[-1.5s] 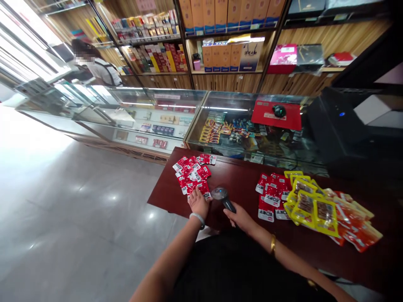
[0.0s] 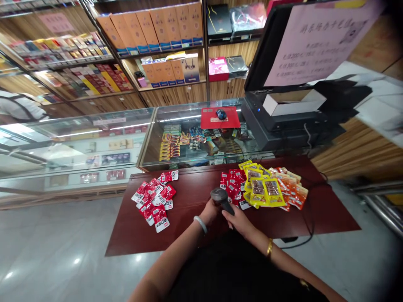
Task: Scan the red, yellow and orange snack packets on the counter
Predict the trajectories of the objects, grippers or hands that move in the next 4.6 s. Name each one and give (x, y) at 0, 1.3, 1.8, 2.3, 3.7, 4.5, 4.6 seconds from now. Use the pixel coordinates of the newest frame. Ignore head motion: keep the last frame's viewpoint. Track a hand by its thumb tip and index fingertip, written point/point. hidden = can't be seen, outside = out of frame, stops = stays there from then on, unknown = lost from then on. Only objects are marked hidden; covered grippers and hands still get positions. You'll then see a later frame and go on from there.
handheld barcode scanner: (221, 198) (179, 211) (199, 201) (217, 184) (208, 187) (205, 191) (202, 192)
red snack packet: (161, 220) (158, 220) (187, 204) (209, 190) hidden hidden hidden
red snack packet: hidden hidden (167, 194) (167, 194) (199, 190) hidden hidden
left hand: (226, 207)/(222, 202) (172, 222)/(167, 224) (198, 208)/(196, 211) (215, 191)/(215, 188) (201, 191)/(200, 194) (183, 195)/(176, 194) (175, 199)/(164, 198)
right hand: (222, 211)/(221, 207) (181, 226)/(184, 219) (200, 214)/(201, 209) (216, 197)/(219, 197) (208, 200)/(209, 197) (206, 202)/(209, 201) (203, 204)/(206, 202)

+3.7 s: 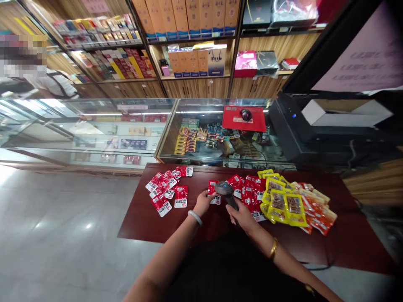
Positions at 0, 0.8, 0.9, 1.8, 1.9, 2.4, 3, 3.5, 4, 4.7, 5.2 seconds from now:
handheld barcode scanner: (227, 191) (222, 194) (219, 195) (229, 193) (231, 193) (227, 189) (217, 192) (220, 200) (228, 202) (233, 201) (218, 201)
red snack packet: (181, 196) (181, 194) (182, 192) (215, 193) (216, 192) hidden hidden hidden hidden hidden hidden
red snack packet: (185, 171) (185, 171) (185, 171) (185, 171) (185, 171) (185, 171) (198, 185) (208, 200) (216, 200) hidden hidden
left hand: (217, 193)/(215, 195) (197, 193)/(189, 190) (188, 195)/(178, 192) (214, 196)/(209, 192) (215, 196)/(210, 191) (205, 179)/(200, 170) (211, 203)/(210, 189) (210, 205)/(199, 195) (214, 204)/(208, 194) (227, 197)/(224, 185) (169, 201)/(156, 205)
right hand: (226, 205)/(226, 201) (223, 207)/(224, 205) (220, 208)/(221, 205) (229, 207)/(230, 206) (231, 206)/(231, 207) (227, 201)/(227, 200) (219, 204)/(220, 204) (221, 213)/(221, 211) (228, 217)/(229, 212) (233, 216)/(233, 214) (219, 216)/(221, 214)

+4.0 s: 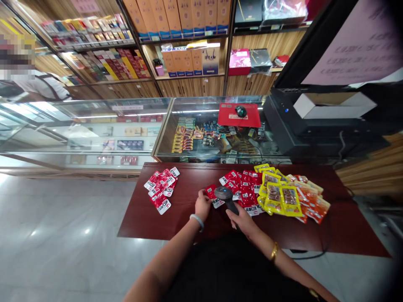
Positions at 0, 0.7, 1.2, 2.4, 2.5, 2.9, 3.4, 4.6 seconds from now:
handheld barcode scanner: (225, 196) (230, 195) (216, 196) (233, 192) (233, 192) (223, 193) (235, 196) (248, 194)
red snack packet: (162, 203) (162, 203) (157, 201) (221, 191) (223, 192) hidden hidden hidden
left hand: (213, 200)/(206, 190) (225, 192)/(222, 181) (167, 199)/(155, 203) (222, 195)/(220, 197) (227, 197)/(225, 197) (205, 193)/(205, 191) (222, 197)/(220, 193) (237, 197)/(235, 195)
right hand: (226, 210)/(226, 206) (230, 209)/(231, 208) (217, 209)/(219, 208) (233, 206)/(234, 206) (233, 206)/(233, 205) (224, 207)/(226, 205) (234, 209)/(235, 209) (251, 208)/(250, 208)

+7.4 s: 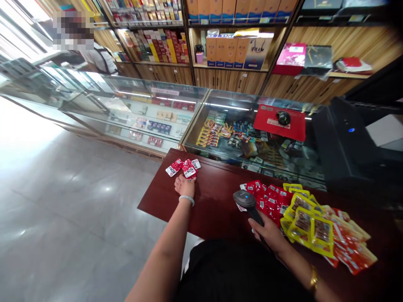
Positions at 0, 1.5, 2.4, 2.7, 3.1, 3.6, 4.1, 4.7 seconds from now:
handheld barcode scanner: (246, 202) (213, 183) (217, 179) (228, 178) (241, 185) (235, 188) (234, 189) (242, 194)
red snack packet: (188, 169) (188, 169) (203, 177) (216, 181) (232, 191) hidden hidden hidden
red snack packet: (195, 164) (195, 164) (195, 164) (195, 164) (195, 164) (194, 165) (212, 176) (216, 186)
left hand: (194, 178)/(183, 176) (207, 184)/(204, 180) (202, 183)/(200, 182) (213, 188)/(212, 188) (233, 193)/(232, 191) (202, 171)/(195, 164) (209, 181)/(205, 174) (213, 187)/(208, 181)
right hand: (249, 218)/(248, 211) (214, 196)/(215, 192) (218, 190)/(219, 187) (228, 190)/(229, 189) (242, 198)/(242, 197) (236, 201)/(236, 200) (235, 202)/(235, 200) (243, 209)/(242, 207)

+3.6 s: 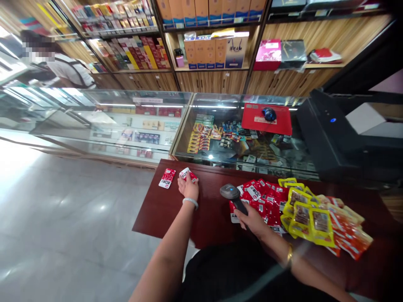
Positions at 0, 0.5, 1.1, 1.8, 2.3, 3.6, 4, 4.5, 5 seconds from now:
handheld barcode scanner: (232, 195) (232, 195) (239, 200) (251, 202) (260, 202) (180, 184) (184, 184) (246, 210) (308, 238)
red snack packet: (188, 175) (208, 183) (214, 193) (227, 197) (233, 192) hidden hidden hidden hidden
red snack packet: (167, 178) (167, 178) (167, 178) (167, 178) (167, 178) (167, 176) (176, 184) (224, 200) hidden
left hand: (197, 179)/(189, 173) (205, 189)/(201, 182) (210, 194)/(204, 188) (223, 198)/(220, 195) (229, 193)/(225, 189) (168, 182)/(161, 178) (177, 188)/(172, 186) (227, 206)/(219, 203) (272, 220)/(264, 213)
right hand: (234, 209)/(234, 207) (234, 210)/(234, 207) (242, 217)/(242, 213) (254, 219)/(253, 217) (261, 218)/(260, 214) (181, 196)/(183, 192) (185, 195)/(188, 191) (251, 233)/(247, 218) (319, 267)/(303, 246)

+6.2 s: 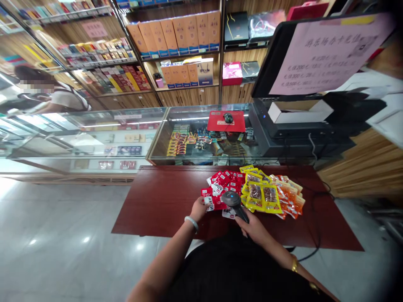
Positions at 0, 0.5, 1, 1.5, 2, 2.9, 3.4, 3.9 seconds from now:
handheld barcode scanner: (232, 201) (206, 201) (183, 192) (183, 187) (211, 192) (183, 196) (193, 185) (227, 186)
red snack packet: (213, 203) (191, 201) (175, 197) (156, 185) stops
red snack packet: hidden hidden hidden hidden (209, 202) (176, 200) (167, 188) (167, 188)
left hand: (213, 203)/(209, 201) (187, 203)/(186, 202) (171, 198)/(170, 198) unknown
right hand: (236, 217)/(235, 210) (209, 214)/(210, 206) (185, 203)/(188, 199) (183, 198)/(186, 194) (212, 203)/(215, 202) (185, 207)/(187, 202) (195, 196)/(195, 191) (226, 197)/(227, 195)

